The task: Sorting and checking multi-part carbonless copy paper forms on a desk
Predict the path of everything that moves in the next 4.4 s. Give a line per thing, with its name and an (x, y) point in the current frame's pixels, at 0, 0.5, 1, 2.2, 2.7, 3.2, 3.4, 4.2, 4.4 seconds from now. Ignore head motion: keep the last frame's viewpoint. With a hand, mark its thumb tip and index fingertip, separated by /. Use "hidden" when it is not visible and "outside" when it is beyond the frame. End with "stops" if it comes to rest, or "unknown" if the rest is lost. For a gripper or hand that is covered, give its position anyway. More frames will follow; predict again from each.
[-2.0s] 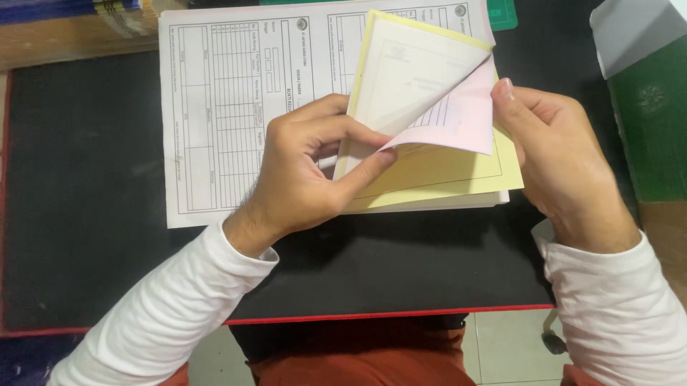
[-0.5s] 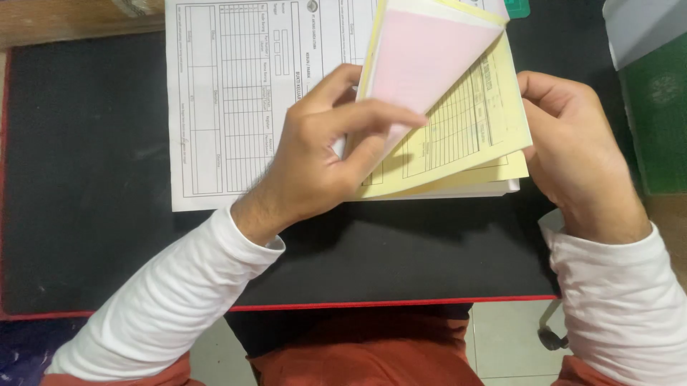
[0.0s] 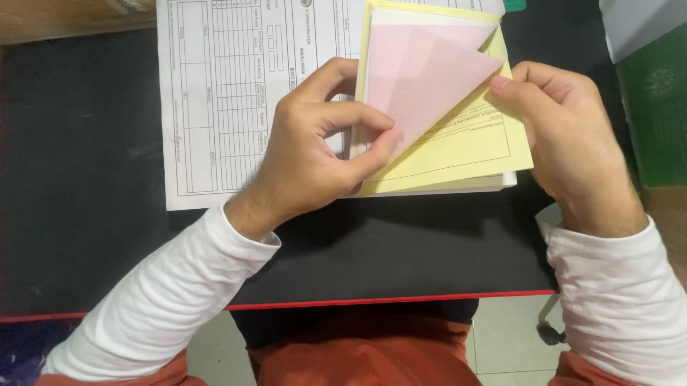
thin bundle of carbonless forms with yellow back: (333, 91) (326, 91) (320, 93) (341, 90) (359, 63) (317, 188) (337, 208) (345, 278) (319, 261)
left hand: (394, 134)/(394, 135) (398, 135)/(387, 132) (398, 141)/(386, 131) (450, 163)/(475, 136) (440, 168)/(461, 156) outside/(52, 385) (120, 375)/(99, 364) (169, 333)/(94, 322) (141, 337)/(78, 301)
right hand: (496, 80)/(507, 111) (575, 43)/(539, 83) (543, 53)/(519, 47) (564, 43)/(526, 53) (506, 33)/(518, 19) (626, 149)/(598, 135) (606, 199)/(607, 236) (562, 277)/(606, 230) (558, 277)/(605, 229)

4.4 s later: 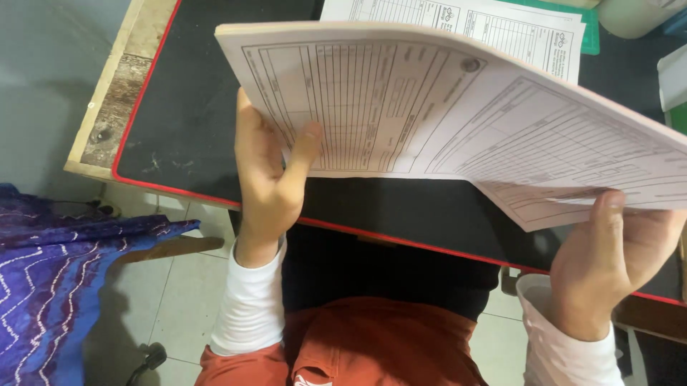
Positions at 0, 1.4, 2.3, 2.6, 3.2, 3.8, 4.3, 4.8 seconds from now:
thin bundle of carbonless forms with yellow back: (451, 113) (415, 290) (431, 306) (371, 237) (176, 86) (197, 99) stops
left hand: (311, 125)/(286, 82) (300, 282)/(298, 285) (263, 308)/(282, 311) (198, 310)/(215, 300) (28, 158)/(51, 169) (45, 193)/(72, 169) (102, 201)/(94, 213) (78, 188)/(61, 164)
right hand: (616, 192)/(662, 153) (583, 336)/(550, 320) (560, 338)/(556, 295) unknown

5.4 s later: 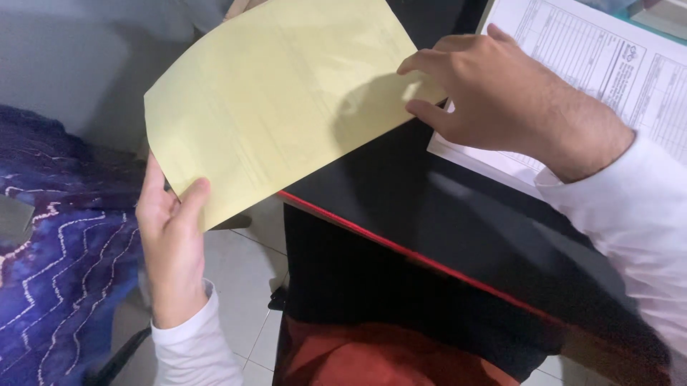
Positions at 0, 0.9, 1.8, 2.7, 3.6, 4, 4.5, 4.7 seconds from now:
thick stack of carbonless forms with white printed top: (606, 96) (606, 96) (588, 132) (597, 134) (608, 135) (629, 135) (647, 130) (639, 103)
left hand: (208, 179)/(174, 125) (464, 182)/(437, 108) (492, 159)/(463, 107) (486, 164)/(474, 114) (481, 164)/(470, 117) (499, 187)/(474, 118) (491, 186)/(473, 118) (465, 171)/(453, 110)
right hand: (410, 106)/(404, 76) outside outside outside outside outside outside outside

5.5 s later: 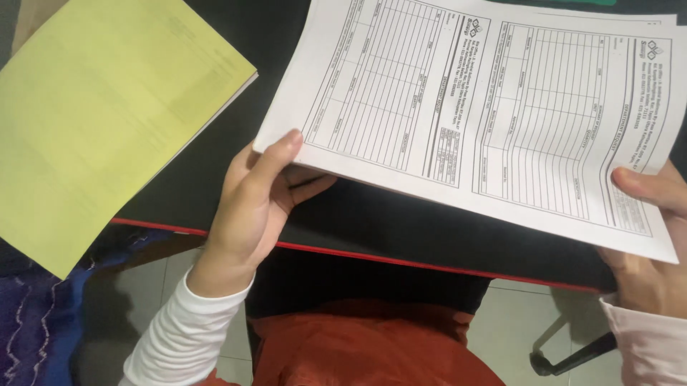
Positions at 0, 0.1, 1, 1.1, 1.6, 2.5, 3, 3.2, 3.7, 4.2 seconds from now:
left hand: (292, 135)/(316, 112) (302, 143)/(315, 118) (406, 223)/(333, 102) (375, 224)/(315, 65) (341, 191)/(320, 78) (521, 275)/(513, 191) (528, 187)/(510, 181) (529, 222)/(506, 190) (338, 162)/(306, 111) (530, 264)/(515, 192)
right hand: (613, 164)/(593, 113) (625, 171)/(612, 107) (611, 223)/outside (559, 255)/outside (568, 248)/(680, 134) outside outside outside/(681, 164) outside outside

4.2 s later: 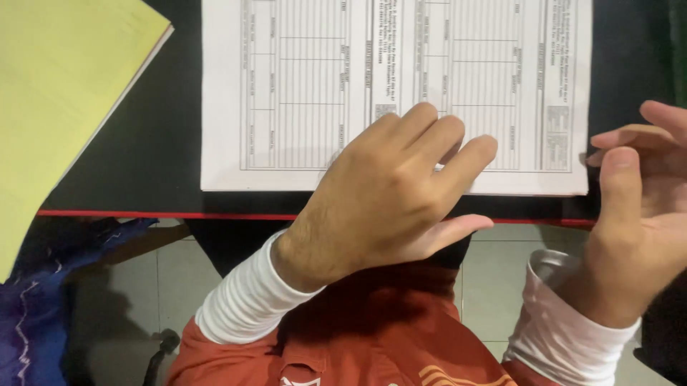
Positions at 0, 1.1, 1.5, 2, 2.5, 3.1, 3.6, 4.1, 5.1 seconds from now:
thick stack of carbonless forms with white printed top: (399, 77) (426, 81) (425, 67) (420, 69) (407, 76) (416, 75) (410, 77) stops
left hand: (491, 224)/(466, 157) (489, 97)/(466, 123) (518, 136)/(510, 127) (504, 138)/(539, 74) (496, 110)/(520, 82) (522, 157)/(571, 57) (479, 116)/(539, 53) (509, 162)/(538, 61) (548, 193)/(549, 62)
right hand: (622, 146)/(648, 112) outside/(658, 92) (617, 73)/outside (624, 143)/(641, 63) (566, 151)/(655, 56) (629, 151)/(562, 97) (555, 168)/(606, 76) (555, 165)/(634, 59) (592, 144)/(601, 61)

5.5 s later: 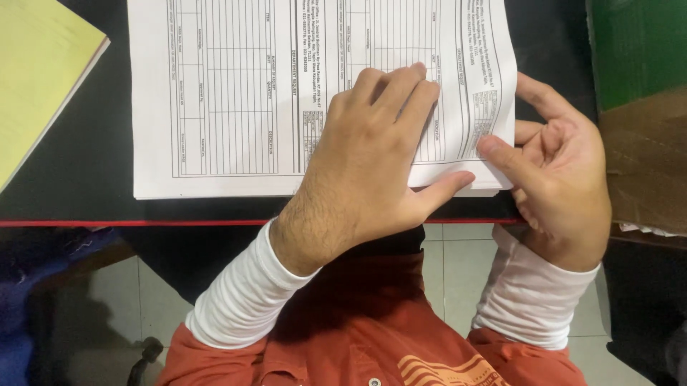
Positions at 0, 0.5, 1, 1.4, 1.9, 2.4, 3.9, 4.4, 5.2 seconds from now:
left hand: (471, 178)/(433, 98) (417, 144)/(414, 67) (412, 131)/(390, 88) (399, 115)/(384, 80) (410, 124)/(408, 128) (416, 137)/(375, 138) (389, 130)/(425, 73) (409, 132)/(423, 91) (406, 173)/(442, 108)
right hand: (484, 139)/(500, 77) (499, 145)/(516, 58) (504, 154)/(516, 80) (496, 147)/(528, 73) (496, 140)/(519, 90) (499, 132)/(503, 156) (530, 137)/(499, 177) (501, 163)/(493, 114) (512, 140)/(513, 95)

